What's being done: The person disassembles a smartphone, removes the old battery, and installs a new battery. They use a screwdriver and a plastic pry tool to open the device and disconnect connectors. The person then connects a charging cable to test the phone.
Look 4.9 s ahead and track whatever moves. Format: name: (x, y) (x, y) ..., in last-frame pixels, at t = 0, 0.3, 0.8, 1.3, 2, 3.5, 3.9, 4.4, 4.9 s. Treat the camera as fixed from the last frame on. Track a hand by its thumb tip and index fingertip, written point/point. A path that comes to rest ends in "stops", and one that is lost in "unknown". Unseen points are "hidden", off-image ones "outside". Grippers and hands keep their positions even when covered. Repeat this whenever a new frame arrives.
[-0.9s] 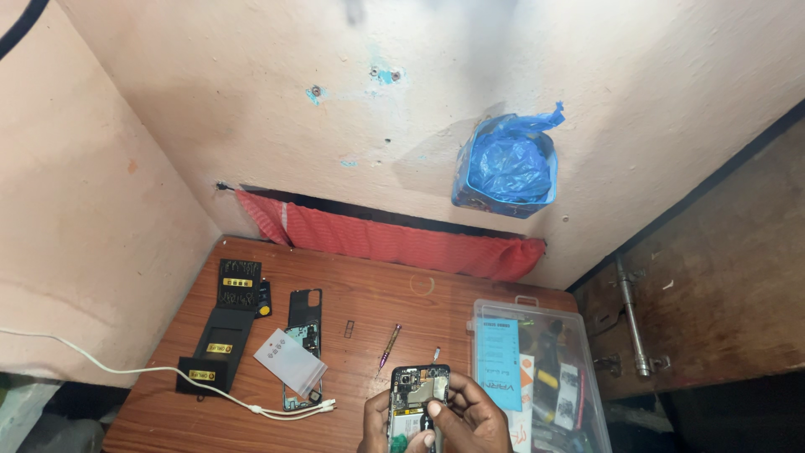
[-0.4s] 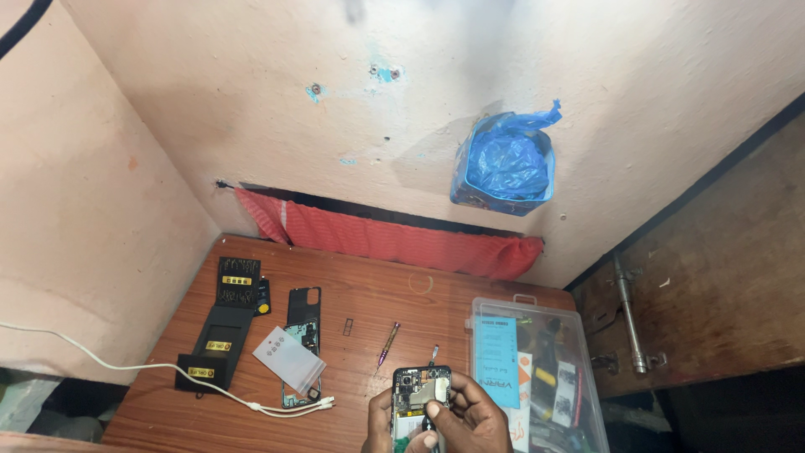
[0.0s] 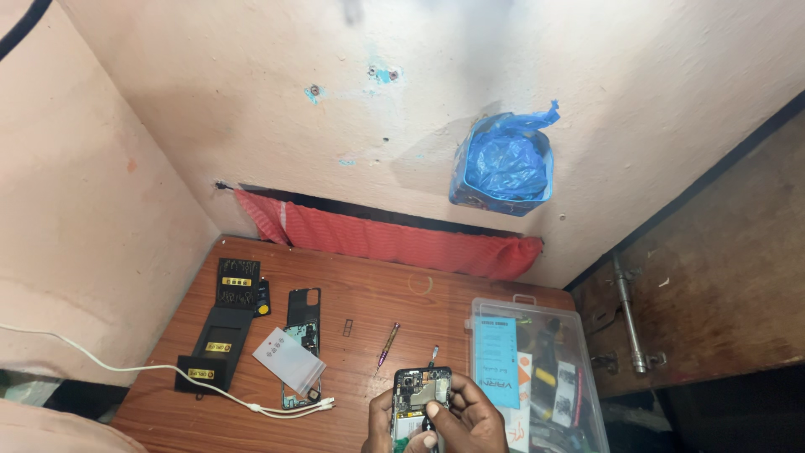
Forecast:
black smartphone with open back: (420, 411) (422, 413) (421, 409) (423, 410) (423, 410) (329, 407) (308, 400) (295, 382) (263, 374)
left hand: (429, 423)/(406, 388) (429, 426)/(408, 391) (426, 424)/(407, 389) (431, 425)/(410, 388) (430, 426)/(408, 390) (330, 401)/(310, 377) (296, 391)/(288, 375) (279, 382)/(298, 383) (249, 377)/(251, 371)
right hand: (434, 405)/(435, 377) (433, 407)/(434, 382) (431, 407)/(432, 383) (442, 407)/(437, 383) (424, 403)/(438, 358) (368, 422)/(367, 419) (321, 426)/(324, 414) (315, 415)/(312, 400) (326, 408)/(335, 379)

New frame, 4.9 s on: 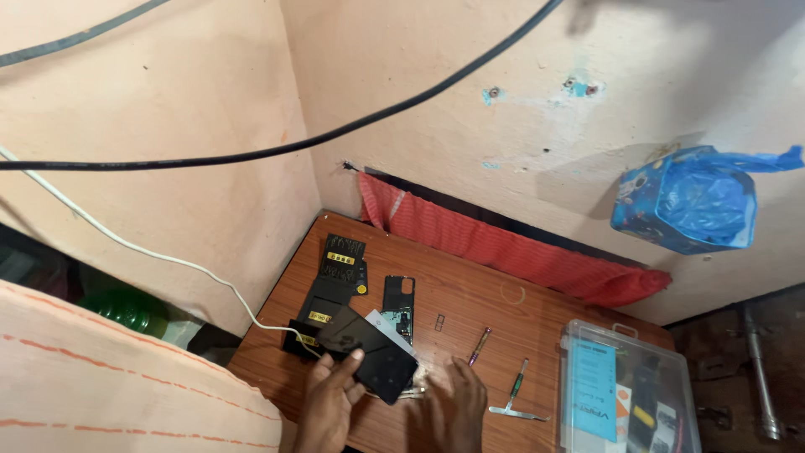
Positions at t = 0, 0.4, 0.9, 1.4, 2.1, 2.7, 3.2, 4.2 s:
black smartphone with open back: (369, 354) (355, 345) (355, 344) (360, 346) (351, 346) (351, 345) (352, 339) (364, 344)
white multi-head charging cable: (262, 326) (270, 330) (267, 337) (272, 337) (265, 416) (274, 393) (269, 421) (269, 401)
left hand: (358, 354)/(356, 348) (344, 343)/(345, 337) (345, 344)/(347, 339) (347, 344)/(349, 338) (333, 335)/(338, 332) (338, 333)/(342, 327) (341, 332)/(348, 323) (362, 360)/(361, 334)
right hand: (419, 400)/(435, 374) (418, 403)/(423, 389) (422, 407)/(424, 402) (416, 406)/(415, 412) (401, 383)/(395, 387) stops

